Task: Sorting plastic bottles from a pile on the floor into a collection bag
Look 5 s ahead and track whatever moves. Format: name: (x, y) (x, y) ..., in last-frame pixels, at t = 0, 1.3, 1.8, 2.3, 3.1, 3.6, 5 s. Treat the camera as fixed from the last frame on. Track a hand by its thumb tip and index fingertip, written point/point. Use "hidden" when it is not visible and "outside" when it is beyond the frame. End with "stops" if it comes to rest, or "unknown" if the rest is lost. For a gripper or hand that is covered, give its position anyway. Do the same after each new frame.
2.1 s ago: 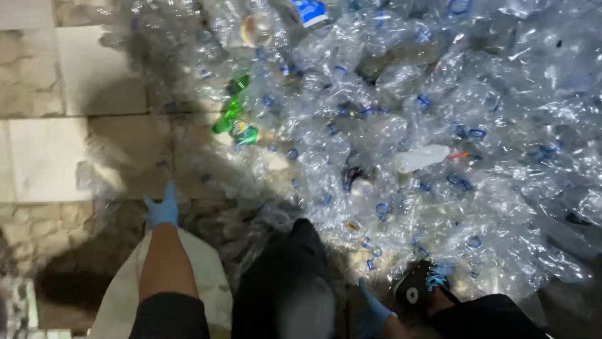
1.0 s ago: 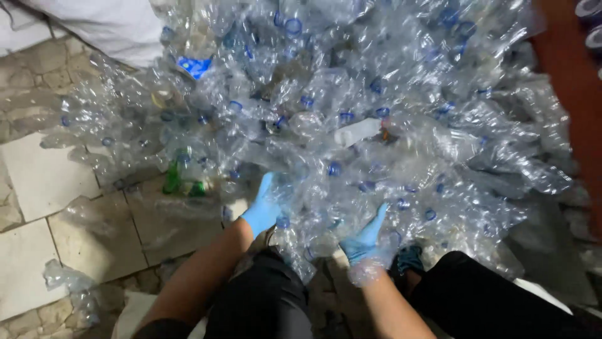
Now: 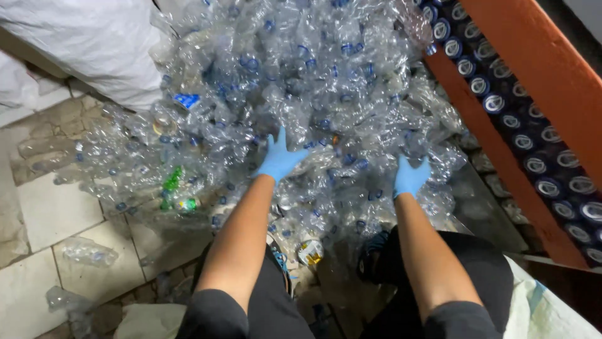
clear plastic bottle with blue neck ring: hidden (355, 171) (340, 195) (338, 174) (337, 245) (346, 257) (324, 259)
left hand: (315, 154)/(283, 127) (360, 331)/(350, 318) unknown
right hand: (397, 155)/(424, 155) (355, 180)/(356, 156) (362, 193)/(334, 180) (337, 178)/(337, 158) (328, 241)/(331, 213) (352, 230)/(343, 222) (311, 246)/(318, 234)

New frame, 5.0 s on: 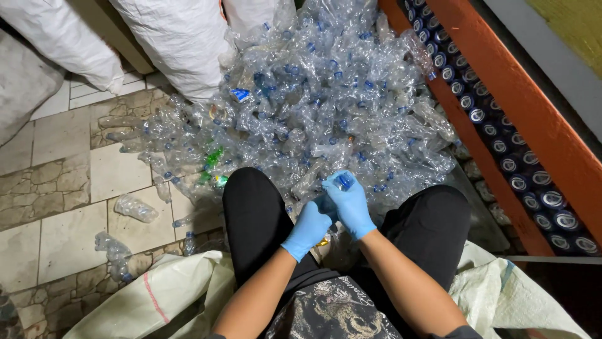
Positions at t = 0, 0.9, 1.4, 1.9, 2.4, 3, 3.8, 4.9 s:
clear plastic bottle with blue neck ring: (331, 200) (330, 200) (335, 189) (205, 224) (158, 309) hidden hidden hidden
left hand: (334, 224)/(339, 212) (333, 217)/(334, 206) (342, 205)/(340, 198) (224, 237)/(204, 238) (157, 328)/(144, 298) (229, 196)/(216, 171) (326, 136)/(319, 123) (339, 126)/(327, 113)
right hand: (323, 185)/(329, 179) (322, 192)/(324, 178) (326, 185)/(330, 170) (303, 190)/(289, 157) (323, 182)/(318, 157) (342, 149)/(345, 123) (356, 143)/(355, 126) (333, 130)/(341, 103)

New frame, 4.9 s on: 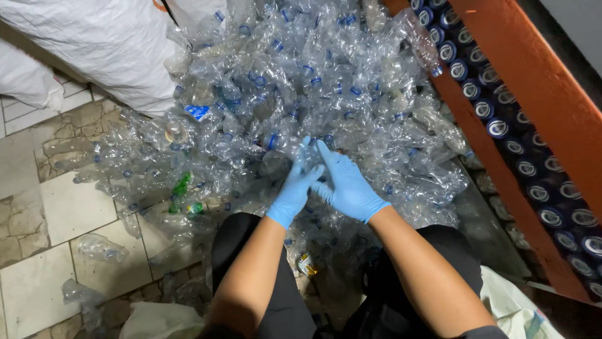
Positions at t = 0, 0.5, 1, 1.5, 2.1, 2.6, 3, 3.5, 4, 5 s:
clear plastic bottle with blue neck ring: (293, 151) (322, 162) (348, 163) (347, 165) (351, 160) (349, 155) (337, 180) (338, 204) (333, 159) (336, 206)
left hand: (320, 162)/(305, 141) (335, 185)/(336, 165) (347, 190)/(334, 160) (350, 193)/(341, 181) (349, 182)/(344, 162) (329, 175)/(323, 140) (340, 213)/(347, 181) (342, 243)/(346, 239) (322, 181)/(316, 182) (358, 221)/(347, 229)
right hand: (312, 180)/(319, 141) (388, 126)/(342, 116) (348, 138)/(348, 130) (337, 160)/(341, 147) (349, 147)/(349, 136) (340, 135)/(348, 125) (326, 179)/(323, 159) (337, 209)/(323, 192) (324, 153)/(334, 132) (328, 193)/(336, 194)

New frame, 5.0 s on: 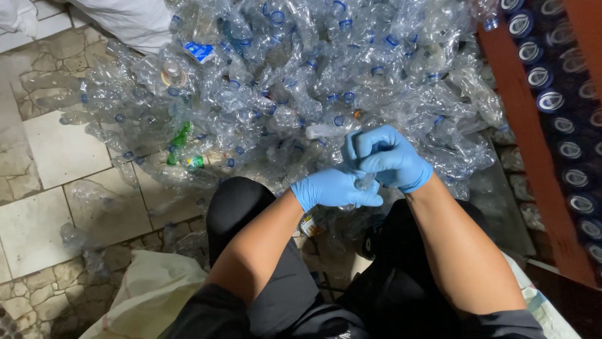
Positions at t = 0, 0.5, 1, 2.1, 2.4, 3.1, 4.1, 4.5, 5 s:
clear plastic bottle with blue neck ring: (362, 181) (358, 221) (357, 213) outside hidden hidden hidden hidden hidden
clear plastic bottle with blue neck ring: hidden hidden hidden hidden hidden hidden (333, 122) (352, 142) (353, 135)
left hand: (384, 198)/(367, 204) (380, 250)/(362, 252) (379, 240)/(362, 244) outside outside (296, 174)/(291, 160) (351, 152)/(351, 132) (366, 174)/(366, 166) (372, 167)/(370, 164)
right hand: (360, 167)/(366, 167) (367, 218)/(363, 203) (354, 185)/(361, 184) (340, 178)/(339, 167) (349, 182)/(346, 171) (353, 175)/(355, 155) (352, 137)/(377, 94) (339, 137)/(335, 119) (335, 122)/(334, 114)

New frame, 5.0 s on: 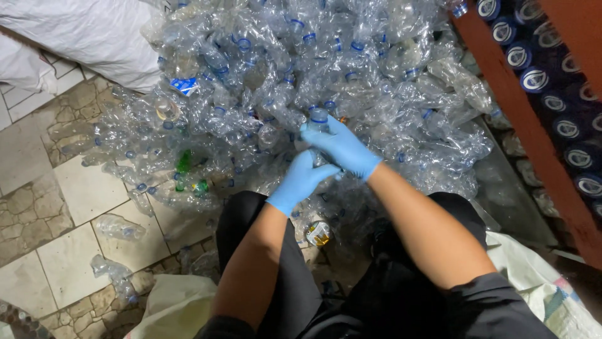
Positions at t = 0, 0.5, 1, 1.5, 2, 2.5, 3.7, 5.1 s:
clear plastic bottle with blue neck ring: (323, 146) (324, 155) (321, 159) (311, 158) (307, 144) (305, 144) (137, 314) hidden
left hand: (345, 175)/(343, 172) (343, 179)/(342, 174) (334, 162)/(330, 164) (320, 164)/(326, 172) (316, 142)/(310, 148) (307, 142)/(300, 140) (154, 314)/(135, 297) (295, 256)/(296, 234)
right hand: (304, 136)/(303, 128) (304, 145)/(309, 140) (299, 134)/(304, 134) (321, 143)/(301, 131) (298, 137)/(299, 126) (296, 134)/(298, 128) (313, 136)/(296, 110) (303, 191)/(307, 192)

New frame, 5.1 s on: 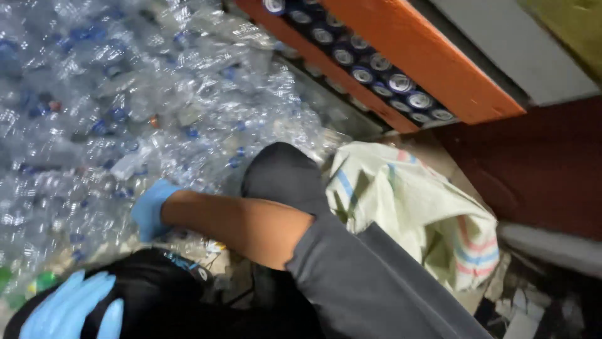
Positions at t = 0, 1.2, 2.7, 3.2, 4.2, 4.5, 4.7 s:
clear plastic bottle with red neck ring: hidden hidden (94, 129) (86, 157) (71, 150) (90, 176) (71, 168)
left hand: (117, 301)/(114, 275) (127, 163)/(120, 152) (122, 172)/(114, 149) (111, 175)/(121, 175) (118, 178)/(114, 173) (134, 203)/(139, 210) (107, 222)/(111, 203)
right hand: (136, 212)/(146, 209) (162, 98)/(173, 68) (83, 129)/(75, 122) (68, 128)/(52, 128) (61, 168)/(32, 160) (64, 188)/(44, 182) (51, 184)/(19, 179)

